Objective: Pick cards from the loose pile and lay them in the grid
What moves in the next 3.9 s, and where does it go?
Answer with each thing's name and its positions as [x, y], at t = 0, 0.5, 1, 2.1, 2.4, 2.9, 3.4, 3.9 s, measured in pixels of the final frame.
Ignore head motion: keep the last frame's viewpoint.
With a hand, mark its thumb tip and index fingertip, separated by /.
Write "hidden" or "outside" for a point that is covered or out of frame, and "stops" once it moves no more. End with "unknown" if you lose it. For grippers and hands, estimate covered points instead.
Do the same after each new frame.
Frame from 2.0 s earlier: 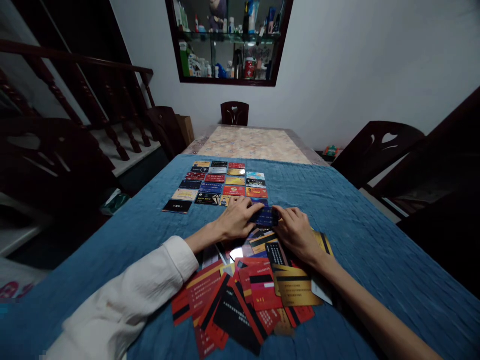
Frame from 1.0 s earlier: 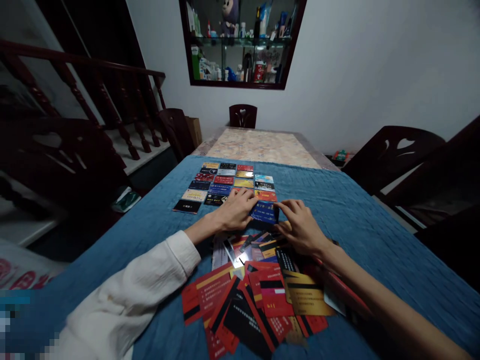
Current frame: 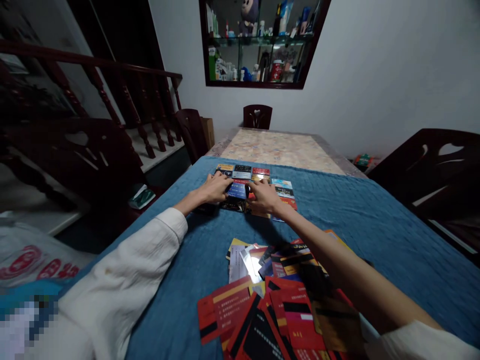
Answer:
left hand: [226, 196]/[234, 185] [226, 195]/[232, 188] [226, 197]/[233, 190] [225, 196]/[230, 194] [226, 195]/[231, 194] [254, 209]/[258, 207] [317, 279]/[317, 272] [337, 341]/[341, 312]
right hand: [248, 199]/[246, 188] [247, 199]/[245, 192] [246, 200]/[245, 192] [246, 199]/[244, 193] [254, 199]/[250, 193] [280, 209]/[277, 206] [305, 229]/[299, 225] [315, 240]/[311, 239]

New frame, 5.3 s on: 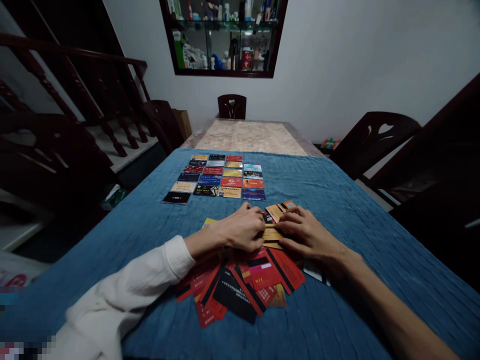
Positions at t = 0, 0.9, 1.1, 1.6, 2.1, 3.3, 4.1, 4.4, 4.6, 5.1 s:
gold card: [272, 236] [266, 217] [266, 215] [265, 210] [247, 203] [234, 205] [234, 204] [234, 204] [234, 203] [236, 200]
left hand: [262, 240]/[257, 241] [251, 213]/[256, 219] [251, 212]/[255, 218] [248, 212]/[253, 217] [239, 208]/[247, 210] [221, 210]/[230, 205] [222, 212]/[230, 201] [222, 212]/[230, 201] [223, 210]/[231, 199] [227, 210]/[233, 196]
right hand: [280, 239]/[271, 230] [277, 221]/[276, 224] [279, 219]/[276, 223] [278, 213]/[275, 212] [258, 199]/[251, 198] [245, 204]/[239, 203] [248, 210]/[238, 198] [246, 209]/[239, 198] [246, 210]/[239, 196] [246, 208]/[242, 193]

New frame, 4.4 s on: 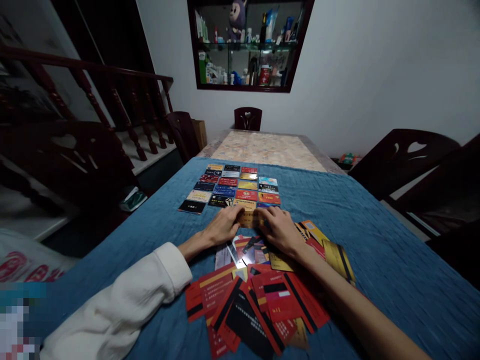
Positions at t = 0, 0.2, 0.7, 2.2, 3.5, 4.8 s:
gold card: [250, 218] [250, 216] [251, 210] [249, 169] [248, 172] [251, 177]
left hand: [236, 224]/[245, 213] [238, 223]/[247, 212] [242, 223]/[249, 209] [244, 177]/[244, 175] [241, 180]/[243, 179] [248, 188]/[253, 186]
right hand: [262, 224]/[254, 212] [262, 225]/[255, 209] [261, 223]/[258, 206] [257, 180]/[256, 175] [255, 180]/[255, 179] [268, 184]/[267, 187]

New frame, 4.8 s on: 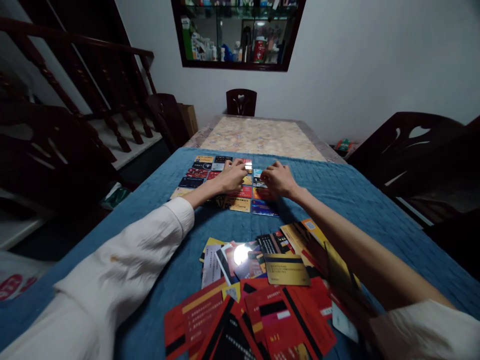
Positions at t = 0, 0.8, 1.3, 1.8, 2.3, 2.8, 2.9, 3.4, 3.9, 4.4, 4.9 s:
gold card: [287, 269] [287, 269] [287, 269] [279, 269] [276, 264] [278, 260] [279, 254] [278, 241] [278, 231] [264, 217] [256, 216]
left hand: [241, 183]/[246, 181] [264, 235]/[266, 234] [280, 288]/[275, 260] [276, 280]/[270, 262] [269, 273]/[266, 259] [264, 261]/[260, 261] [264, 255]/[263, 259] [263, 238]/[267, 244] [257, 233]/[263, 239] [248, 220]/[256, 222] [253, 214]/[255, 214]
right hand: [262, 178]/[262, 181] [283, 223]/[280, 223] [287, 244]/[280, 240] [284, 263]/[280, 255] [284, 276]/[274, 258] [290, 271]/[277, 258] [291, 262]/[279, 257] [290, 246]/[282, 246] [293, 235]/[291, 239] [273, 217]/[268, 213] [258, 216]/[253, 215]

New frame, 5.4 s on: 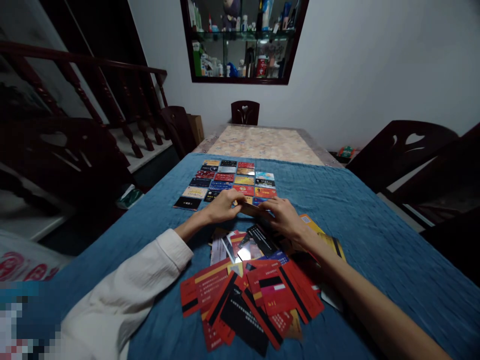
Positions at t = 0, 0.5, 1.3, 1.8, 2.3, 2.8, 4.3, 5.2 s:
gold card: [253, 210] [253, 212] [253, 211] [253, 211] [252, 208] [250, 198] [243, 165] [243, 167]
left hand: [239, 205]/[246, 206] [238, 212]/[250, 207] [243, 219]/[247, 209] [244, 218]/[246, 209] [244, 217]/[249, 205] [241, 208]/[246, 198] [237, 174]/[242, 170] [235, 177]/[240, 174]
right hand: [262, 212]/[257, 211] [264, 214]/[257, 208] [265, 219]/[257, 205] [268, 218]/[259, 205] [267, 218]/[260, 203] [265, 211]/[259, 197] [253, 176]/[252, 172] [254, 177]/[252, 174]

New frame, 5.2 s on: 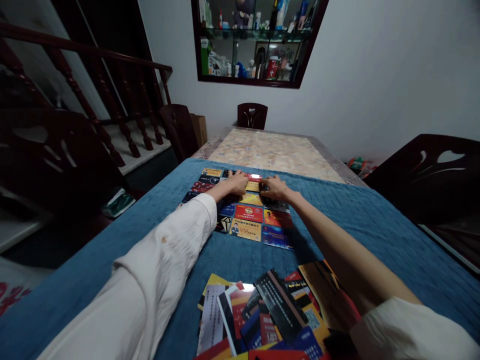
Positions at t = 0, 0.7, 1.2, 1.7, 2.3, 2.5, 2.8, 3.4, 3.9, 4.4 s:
black card with white text: [280, 302] [280, 302] [280, 302] [280, 302] [280, 302] [280, 302] [273, 295] [267, 292] [264, 280] [268, 276]
left hand: [240, 191]/[245, 188] [241, 190]/[247, 188] [244, 190]/[247, 190] [245, 207]/[247, 206] [250, 259]/[264, 253] [256, 274]/[270, 266] [261, 296]/[276, 282] [253, 294]/[270, 289] [254, 290]/[259, 279] [254, 280]/[250, 281]
right hand: [262, 193]/[260, 188] [261, 192]/[259, 188] [267, 192]/[263, 186] [275, 205]/[272, 207] [281, 254]/[277, 248] [280, 283]/[280, 268] [275, 320]/[281, 288] [275, 305]/[270, 282] [275, 298]/[269, 278] [279, 287]/[273, 274]

